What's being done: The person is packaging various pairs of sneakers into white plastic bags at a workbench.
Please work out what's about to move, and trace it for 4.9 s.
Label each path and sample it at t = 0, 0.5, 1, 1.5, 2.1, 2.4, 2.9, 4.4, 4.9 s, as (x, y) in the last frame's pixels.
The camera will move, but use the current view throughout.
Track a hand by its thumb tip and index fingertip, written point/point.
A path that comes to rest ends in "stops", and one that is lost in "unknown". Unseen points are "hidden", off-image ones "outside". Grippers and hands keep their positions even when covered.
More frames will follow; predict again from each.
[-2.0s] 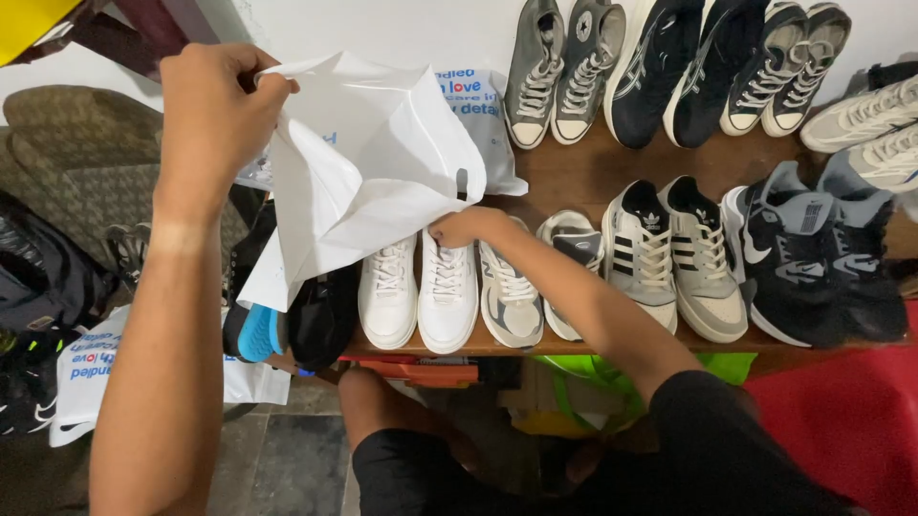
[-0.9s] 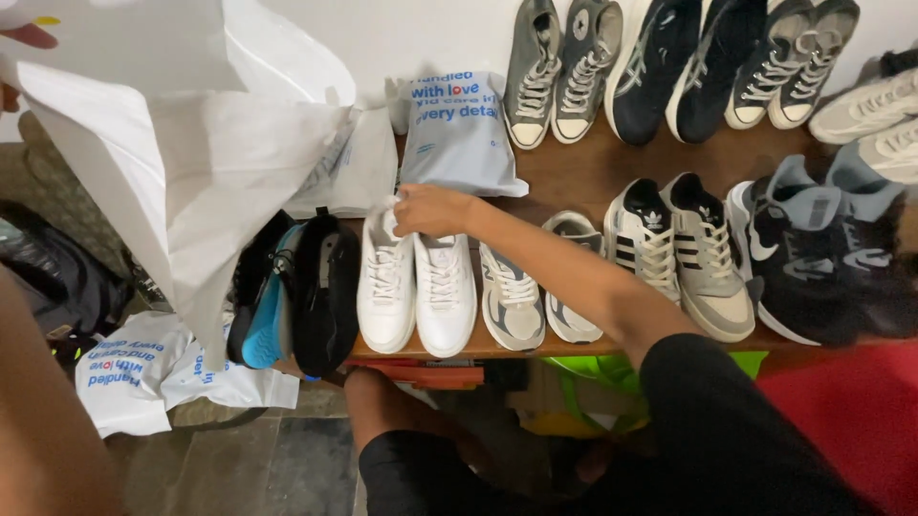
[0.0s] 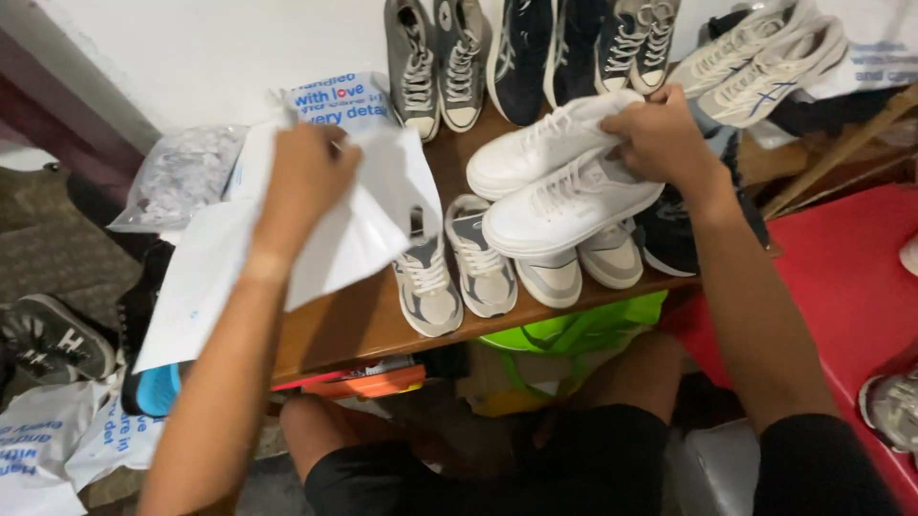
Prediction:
white plastic bag with blue lettering: (294, 236) (339, 286) (376, 276) (377, 269) (381, 271) (388, 271) (392, 260) (385, 232) (396, 240)
pair of white sneakers: (567, 175) (575, 199) (645, 150) (581, 202) (557, 215) (544, 232) (525, 237) (501, 227) (506, 211)
left hand: (351, 149)/(347, 165) (413, 216)/(402, 211) (472, 205)/(476, 189) (442, 180)/(443, 177) (466, 200)/(455, 201) (484, 202)/(475, 206) (504, 217)/(487, 221) (462, 313)/(463, 306) (504, 328)/(503, 315)
right hand: (628, 141)/(603, 129) (619, 180)/(614, 164) (712, 130)/(699, 109) (630, 187)/(625, 168) (597, 196)/(587, 177) (556, 211)/(551, 191) (534, 228)/(529, 211) (515, 219)/(517, 204) (495, 212)/(495, 195)

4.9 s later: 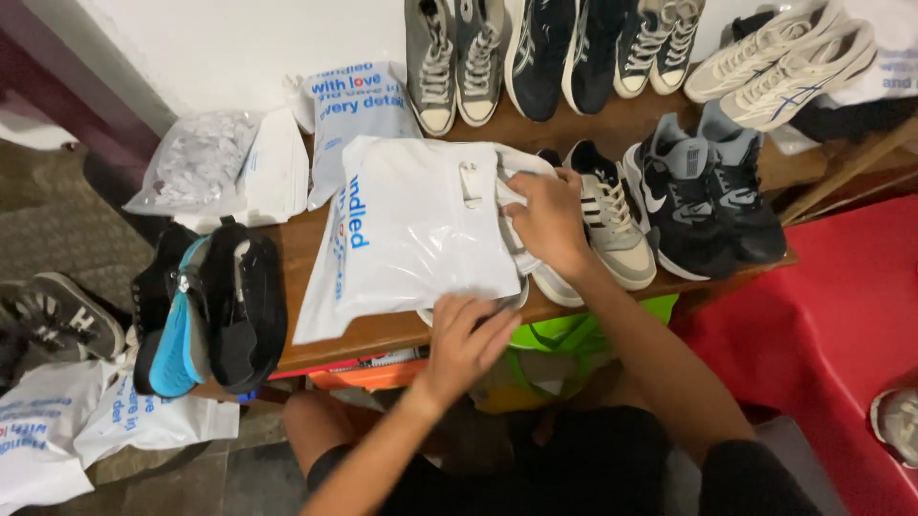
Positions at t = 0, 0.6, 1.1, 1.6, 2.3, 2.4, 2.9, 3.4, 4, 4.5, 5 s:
white plastic bag with blue lettering: (409, 232) (403, 183) (382, 171) (371, 166) (344, 163) (346, 164) (340, 167) (327, 161) (328, 105) (310, 101) (257, 203)
pair of white sneakers: (519, 208) (469, 235) (449, 230) (440, 216) (440, 216) (440, 216) (440, 216) (408, 151) hidden hidden hidden
left hand: (515, 325)/(514, 311) (416, 192)/(393, 201) (377, 186)/(369, 203) (366, 206)/(374, 225) (363, 256)/(365, 241) (362, 256)/(368, 245) (368, 257)/(372, 249) (315, 202)/(315, 200) (151, 48)/(159, 62) (117, 26)/(119, 31) (94, 196)/(97, 207)
right hand: (508, 208)/(509, 191) (476, 221)/(478, 216) (446, 219)/(449, 212) (475, 171)/(476, 169) (475, 178)/(473, 168) (472, 178)/(469, 171) (473, 176)/(465, 172) (473, 134)/(477, 122) outside outside (398, 135)/(393, 128)

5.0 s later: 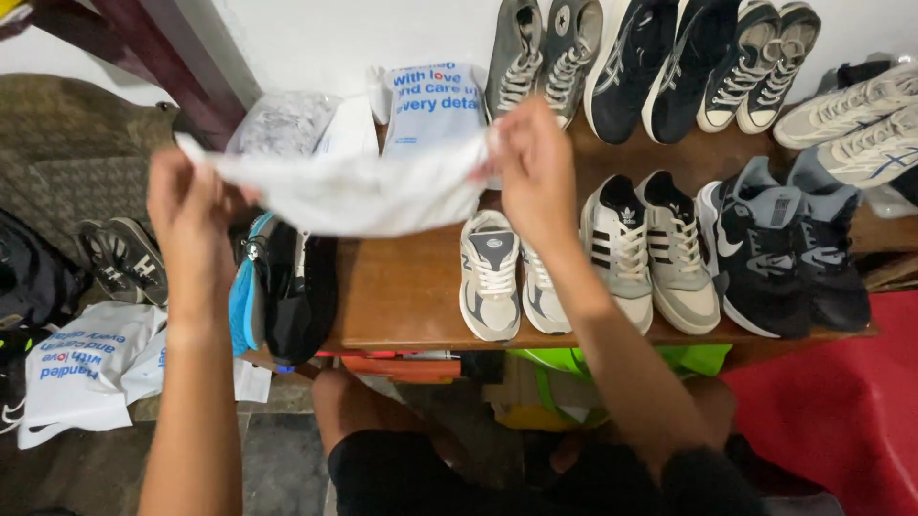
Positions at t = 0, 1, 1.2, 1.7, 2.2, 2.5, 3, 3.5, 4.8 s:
white plastic bag with blue lettering: (351, 189) (391, 310) stops
left hand: (207, 161)/(206, 171) (305, 381)/(311, 377) (294, 403)/(299, 403) (294, 390)/(297, 402) (310, 397)/(313, 425) (312, 404)/(319, 413) (332, 399)/(329, 394) (344, 402)/(340, 401) (286, 392)/(299, 387)
right hand: (498, 142)/(497, 135) (464, 360)/(456, 318) (472, 367)/(482, 337) (472, 392)/(467, 391) (472, 386)/(475, 390) (461, 392)/(459, 387) (462, 392)/(461, 385) (462, 392)/(460, 384) (312, 381)/(311, 398)

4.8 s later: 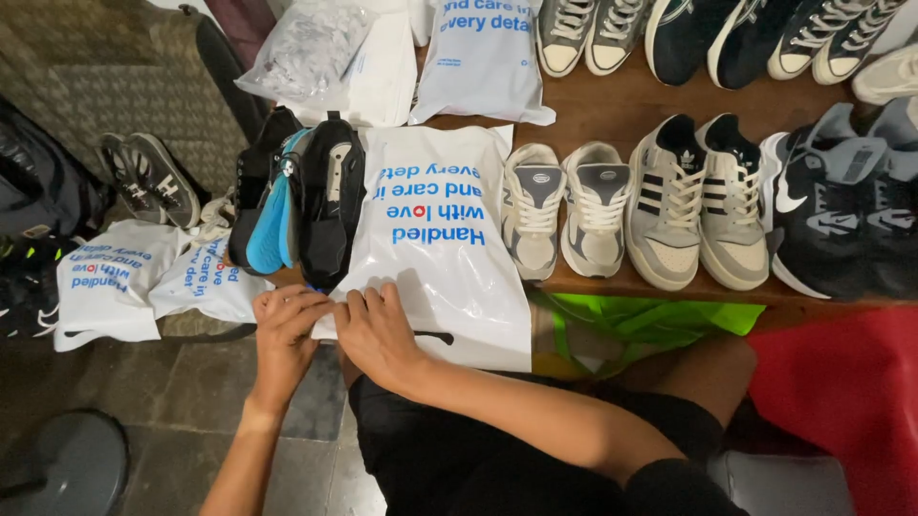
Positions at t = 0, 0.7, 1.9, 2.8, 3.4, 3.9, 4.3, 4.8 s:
left hand: (323, 312)/(337, 307) (327, 316)/(337, 320) (313, 313)/(326, 313) (424, 221)/(424, 195) (425, 222)/(426, 195) (543, 275)/(525, 209) (539, 280)/(543, 211) (409, 121)/(420, 101)
right hand: (352, 302)/(351, 318) (399, 317)/(399, 329) (518, 331)/(509, 333) (437, 226)/(428, 195) (442, 276)/(438, 235) (585, 198)/(596, 156) (594, 203)/(605, 163) (621, 180)/(642, 133)

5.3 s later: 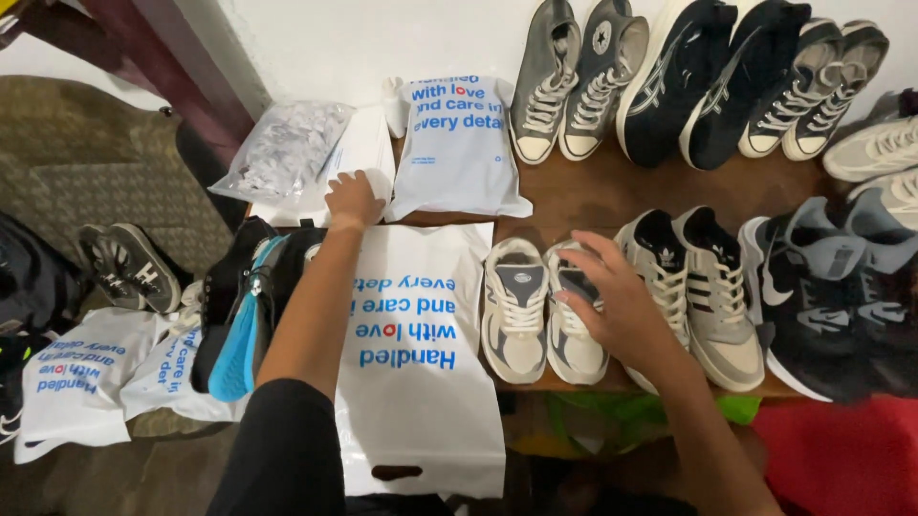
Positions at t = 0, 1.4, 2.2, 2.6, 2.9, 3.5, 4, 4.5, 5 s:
white plastic bag with blue lettering: hidden (339, 155) (336, 148) (333, 150) (335, 151) (338, 140) (340, 145) (317, 132) (304, 112)
left hand: (383, 203)/(356, 178) (332, 168)/(329, 146) (310, 147)/(325, 136) (308, 151)/(322, 135) (306, 162)/(316, 151) (312, 196)/(314, 189) (378, 224)/(368, 229) (372, 218)/(370, 219) (372, 217)/(370, 214)
right hand: (561, 293)/(556, 251) (387, 180)/(391, 172) (368, 196)/(371, 195) (364, 189)/(353, 166) (347, 193)/(356, 195) (340, 190)/(341, 180) (341, 182)/(332, 168) (321, 142)/(305, 138) (314, 93)/(290, 100)

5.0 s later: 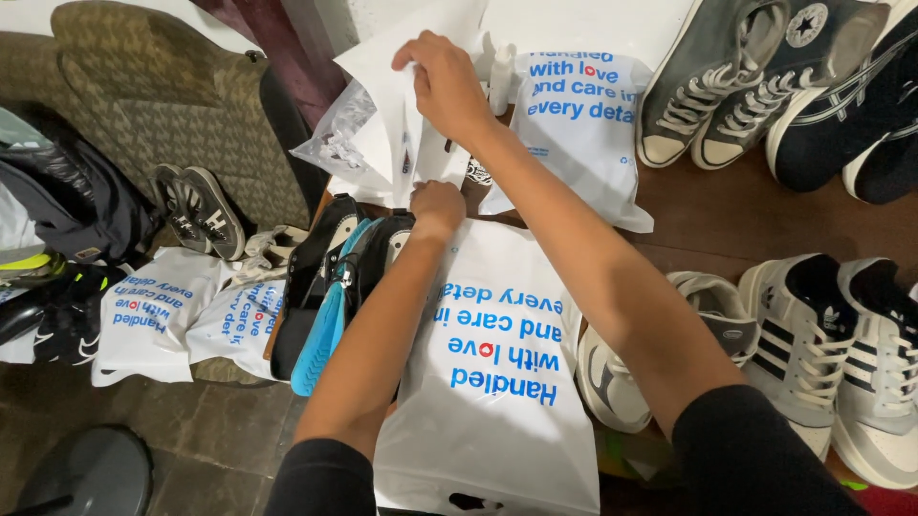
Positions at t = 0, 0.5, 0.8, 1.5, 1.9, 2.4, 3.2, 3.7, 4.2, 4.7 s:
white plastic bag with blue lettering: (409, 86) (474, 153) (524, 206) (453, 295) (474, 333) (474, 346) (485, 350) (484, 340) (478, 327) (509, 326)
pair of grey and cream sneakers: (660, 351) (660, 351) (660, 351) (660, 351) (660, 351) (660, 351) (660, 351) (672, 349) (877, 347) (835, 363)
left hand: (448, 201)/(444, 196) (453, 206)/(458, 212) (358, 194)/(421, 218) (286, 287)/(247, 288) (599, 382)/(577, 344) (579, 336)/(585, 312) (555, 353)/(569, 330) (537, 344)/(544, 319) (618, 309)/(611, 285) (682, 316)/(670, 319)

